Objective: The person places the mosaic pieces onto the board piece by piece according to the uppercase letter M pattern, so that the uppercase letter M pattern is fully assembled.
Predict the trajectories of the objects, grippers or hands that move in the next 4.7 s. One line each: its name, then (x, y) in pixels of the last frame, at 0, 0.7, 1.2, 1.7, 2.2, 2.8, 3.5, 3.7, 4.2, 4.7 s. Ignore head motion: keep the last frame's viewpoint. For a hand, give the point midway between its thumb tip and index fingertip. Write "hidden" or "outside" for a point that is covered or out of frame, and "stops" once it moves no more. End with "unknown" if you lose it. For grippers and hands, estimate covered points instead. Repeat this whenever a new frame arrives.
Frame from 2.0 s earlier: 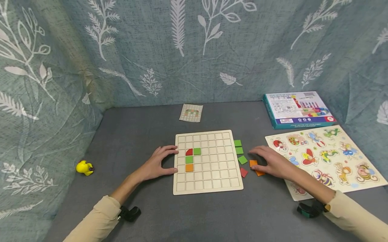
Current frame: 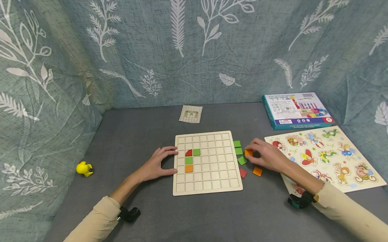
orange square tile: (249, 153) (243, 149) (240, 149) (234, 148) (231, 148) (223, 147) (216, 148) (213, 149) (206, 150) (205, 151)
right hand: (236, 153) (230, 150) (228, 149) (223, 149) (219, 149) (212, 148) (205, 149) (202, 150) (196, 152) (195, 153)

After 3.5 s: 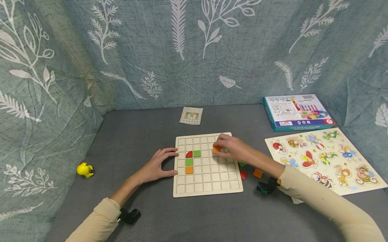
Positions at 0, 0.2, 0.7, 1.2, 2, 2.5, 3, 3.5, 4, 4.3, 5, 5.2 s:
orange square tile: (216, 149) (213, 150) (207, 152) stops
right hand: (206, 151) (203, 151) (197, 153) (195, 154) (205, 150) (227, 154) (230, 159) (232, 163) stops

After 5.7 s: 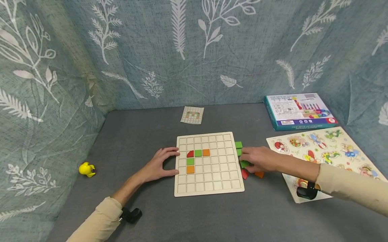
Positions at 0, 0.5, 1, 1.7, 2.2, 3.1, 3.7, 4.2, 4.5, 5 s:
green square tile: (244, 163) (244, 163) (238, 164) (226, 160) (216, 159) (207, 160) stops
right hand: (234, 164) (233, 164) (227, 165) (216, 161) (207, 159) (197, 160) (198, 160) (198, 160) (203, 157) (214, 146)

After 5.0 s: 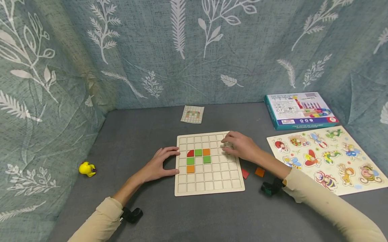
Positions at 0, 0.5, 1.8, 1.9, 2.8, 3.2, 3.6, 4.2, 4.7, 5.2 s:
green square tile: (239, 144) (239, 144) (239, 145) (239, 145) (238, 145) (239, 144) (239, 142) (232, 142) (227, 143) (219, 145)
right hand: (214, 146) (223, 141) (228, 145) (229, 146) (229, 146) (229, 145) (229, 142) (222, 143) (217, 144) (210, 146)

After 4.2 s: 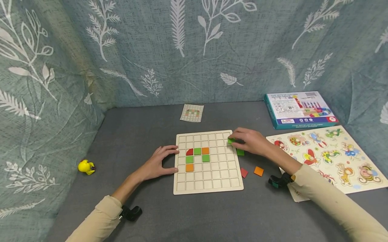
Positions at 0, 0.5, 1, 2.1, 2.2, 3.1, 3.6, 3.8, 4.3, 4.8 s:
green square tile: (232, 141) (226, 142) (218, 144) (213, 150) stops
right hand: (221, 142) (217, 143) (209, 145) (204, 150) (204, 150) (204, 151) (207, 151) (212, 150) (224, 148) (232, 150)

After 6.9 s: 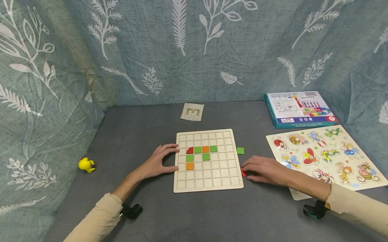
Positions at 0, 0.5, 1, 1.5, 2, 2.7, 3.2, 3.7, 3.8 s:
red quarter-circle tile: (244, 173) (245, 172) (246, 171) (246, 170) (246, 166) (246, 161) (244, 157) (240, 155) (239, 154)
right hand: (236, 173) (236, 171) (237, 170) (236, 168) (236, 165) (235, 162) (233, 158) (231, 155) (231, 154)

